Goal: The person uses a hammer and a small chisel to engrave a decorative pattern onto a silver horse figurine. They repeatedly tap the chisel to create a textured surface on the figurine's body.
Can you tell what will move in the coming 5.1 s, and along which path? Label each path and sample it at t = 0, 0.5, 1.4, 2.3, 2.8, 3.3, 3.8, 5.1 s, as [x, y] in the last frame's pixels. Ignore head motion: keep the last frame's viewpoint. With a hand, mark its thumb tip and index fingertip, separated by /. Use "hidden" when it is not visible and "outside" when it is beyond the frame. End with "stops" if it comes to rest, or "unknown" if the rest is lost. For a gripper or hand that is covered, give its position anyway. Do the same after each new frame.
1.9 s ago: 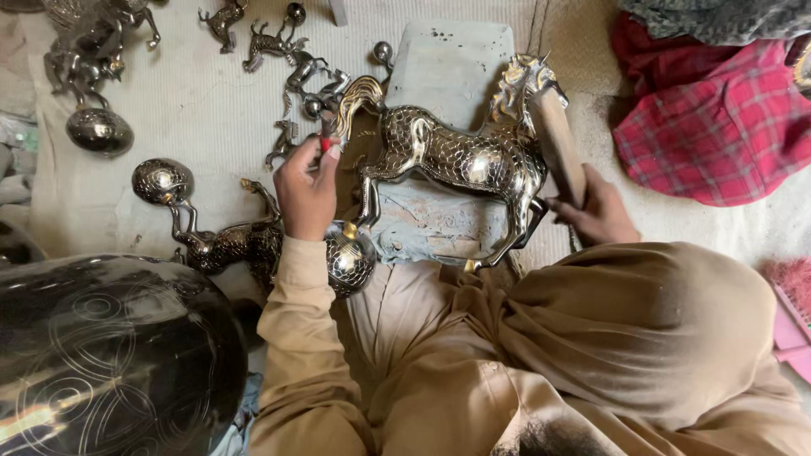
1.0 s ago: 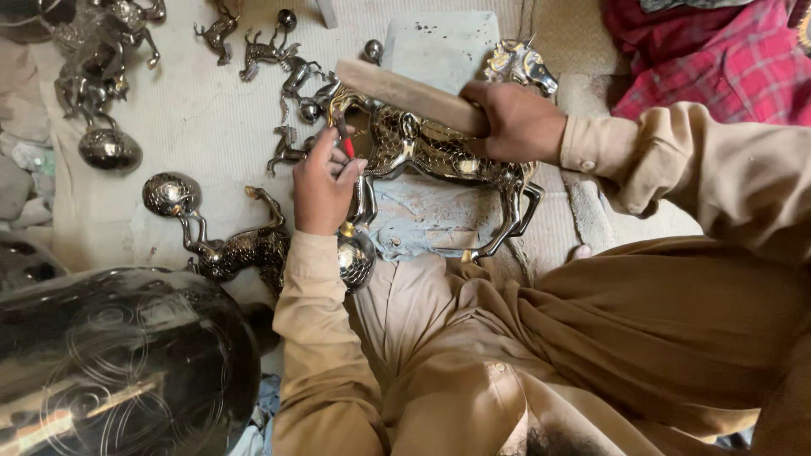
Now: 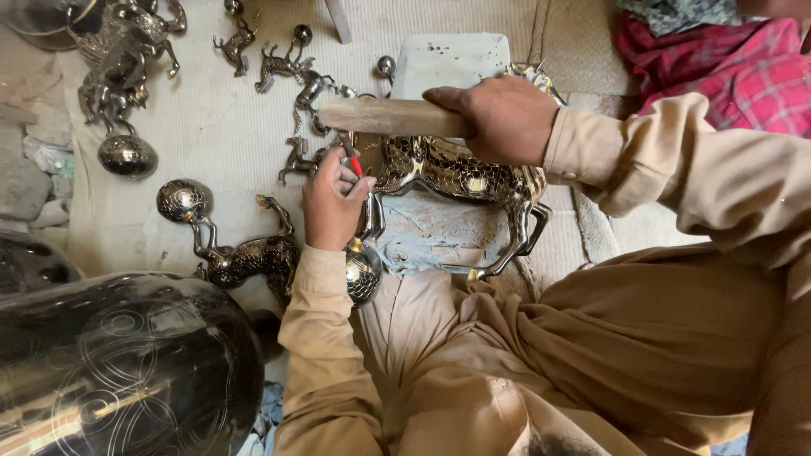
wooden stick mallet: [418, 119] [409, 114] [405, 115] [419, 128] [407, 115] [403, 131] [397, 124] [396, 123]
small chisel with red grip: [354, 160] [354, 160] [354, 164] [351, 170] [355, 175] [355, 182] stops
left hand: [372, 179]/[356, 151] [372, 183]/[362, 151] [375, 189]/[362, 161] [371, 191]/[359, 167] [374, 195]/[361, 174] [371, 201]/[362, 168] [373, 201]/[360, 176] [375, 206]/[361, 185]
right hand: [466, 136]/[424, 93] [467, 134]/[421, 93] [456, 140]/[416, 95] [470, 145]/[426, 103] [454, 140]/[417, 97] [444, 159]/[409, 108] [450, 147]/[401, 104] [458, 144]/[407, 108]

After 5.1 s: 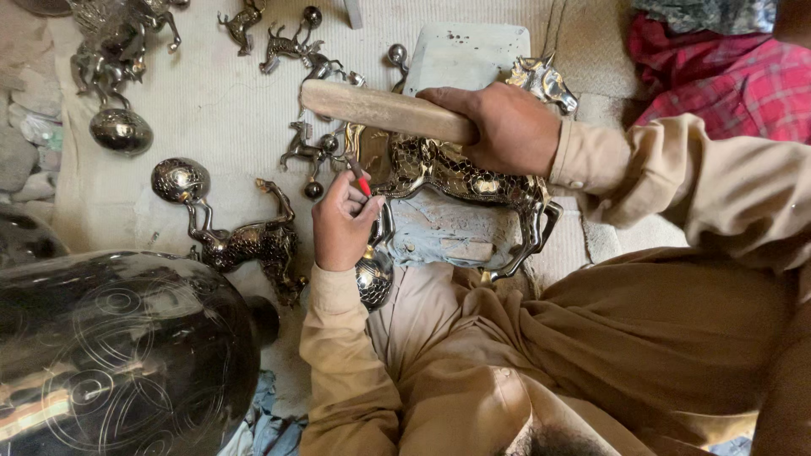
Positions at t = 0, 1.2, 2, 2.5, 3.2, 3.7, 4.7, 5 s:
wooden stick mallet: [411, 115] [413, 117] [420, 136] [421, 123] [425, 117] [427, 134] [426, 134] [433, 142]
right hand: [472, 140]/[422, 101] [471, 137]/[421, 96] [475, 146]/[425, 105] [470, 149]/[428, 107] [475, 149]/[429, 106] [477, 152]/[433, 105] [473, 157]/[431, 109] [486, 156]/[439, 114]

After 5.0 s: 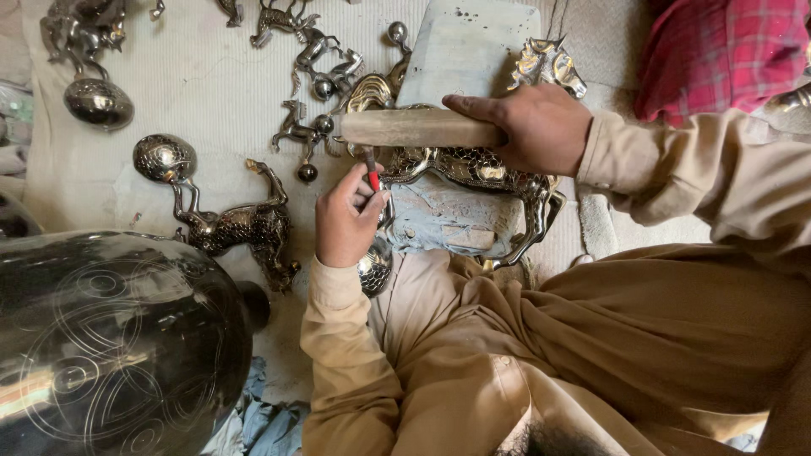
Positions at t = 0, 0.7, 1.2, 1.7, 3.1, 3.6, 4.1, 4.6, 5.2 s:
wooden stick mallet: [441, 128] [445, 127] [443, 122] [446, 111] [453, 120] [459, 141] [458, 144] [462, 148] [461, 137]
small chisel with red grip: [373, 174] [373, 175] [373, 177] [374, 177] [379, 183] [383, 188] stops
left hand: [387, 193]/[379, 166] [385, 194]/[379, 171] [385, 196]/[380, 167] [385, 196]/[380, 170] [388, 202]/[383, 174] [390, 204]/[387, 181] stops
right hand: [495, 144]/[449, 98] [498, 144]/[450, 93] [493, 147]/[450, 96] [482, 141]/[450, 86] [501, 148]/[460, 91] [512, 159]/[464, 106] [509, 161]/[465, 103] [510, 159]/[466, 113] [509, 162]/[466, 105]

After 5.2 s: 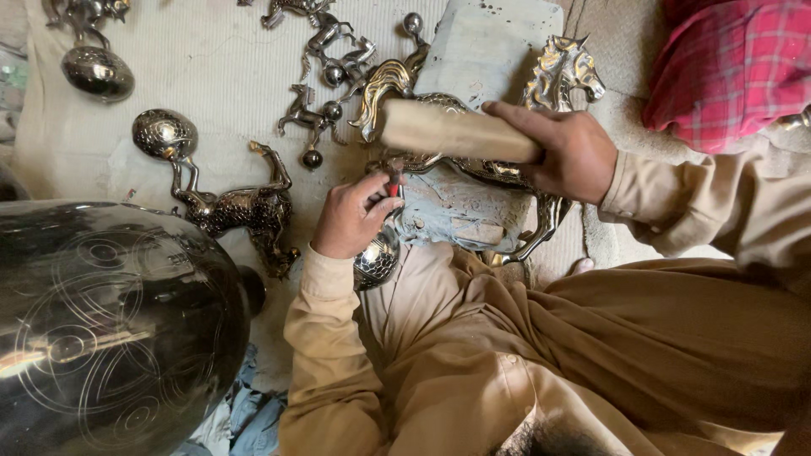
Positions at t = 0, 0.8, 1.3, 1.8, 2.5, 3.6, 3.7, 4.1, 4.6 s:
wooden stick mallet: [479, 136] [481, 144] [489, 141] [487, 152] [483, 152] [495, 147] [488, 152] [489, 152] [624, 153]
small chisel with red grip: [393, 184] [397, 190] [398, 191] [401, 192] [403, 193] [410, 189] [407, 192] [400, 192] [351, 118]
large silver horse figurine with golden mane: [478, 161] [478, 161] [478, 161] [478, 161] [478, 161] [478, 161] [478, 161] [478, 161] [508, 157]
left hand: [399, 201]/[399, 178] [402, 206]/[401, 184] [404, 207]/[403, 179] [405, 210]/[405, 187] [402, 212]/[410, 192] [407, 213]/[416, 195] [407, 214]/[414, 197] [401, 212]/[407, 196] [356, 130]/[360, 136]
right hand: [524, 164]/[488, 104] [533, 164]/[494, 106] [526, 162]/[492, 107] [532, 166]/[497, 115] [528, 169]/[489, 113] [544, 171]/[502, 116] [541, 169]/[504, 113] [537, 167]/[503, 121] [601, 175]/[608, 154]

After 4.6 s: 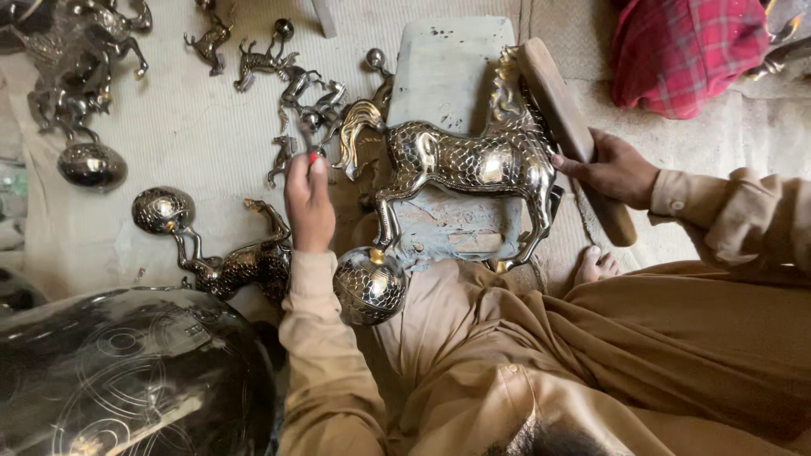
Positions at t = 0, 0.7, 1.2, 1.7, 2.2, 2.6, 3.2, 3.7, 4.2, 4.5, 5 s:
wooden stick mallet: [574, 139] [543, 101] [535, 99] [518, 72] [434, 106] [429, 119] [463, 111] [443, 113] [447, 110] [452, 104] [476, 114]
small chisel with red grip: [312, 152] [302, 179] [337, 222] [340, 198] [354, 165] [355, 166] [366, 170] [371, 175] [383, 166] stops
large silver horse figurine with golden mane: [464, 162] [439, 163] [432, 185] [421, 192] [381, 204] stops
left hand: [318, 162]/[324, 168] [313, 189]/[324, 198] [343, 229]/[355, 229] [358, 207]/[350, 198] [384, 183]/[360, 157] [380, 181]/[361, 160] [383, 188]/[371, 165] [388, 191]/[377, 169] [403, 184]/[388, 164] [404, 187]/[398, 166] [401, 186]/[389, 168]
right hand: [557, 163]/[561, 143] [527, 127]/[528, 117] [513, 117]/[537, 107] [523, 119]/[544, 86] [484, 133]/[437, 83] [475, 131]/[413, 94] [477, 117]/[416, 96] [471, 112]/[414, 93] [490, 120]/[427, 87] [492, 105]/[430, 85] [499, 113]/[445, 90]

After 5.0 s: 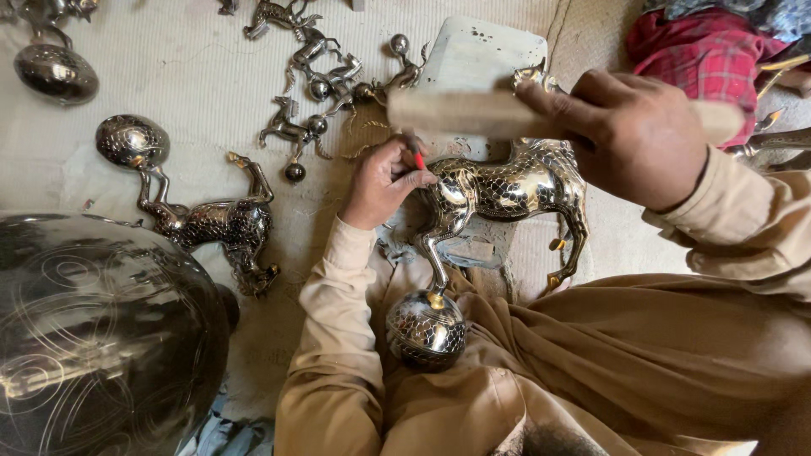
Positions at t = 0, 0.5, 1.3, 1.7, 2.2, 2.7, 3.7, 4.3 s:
wooden stick mallet: [547, 117] [559, 114] [551, 120] [546, 116] [552, 119] [531, 117] [552, 127] [539, 124]
small chisel with red grip: [417, 155] [421, 150] [418, 158] [418, 158] [421, 161] [418, 159] [424, 168] [425, 169]
left hand: [432, 174]/[423, 153] [430, 174]/[429, 149] [431, 177]/[424, 159] [431, 178]/[425, 160] [434, 179]/[427, 161] [433, 179]/[426, 163] [435, 183]/[429, 167] [435, 184]/[430, 171]

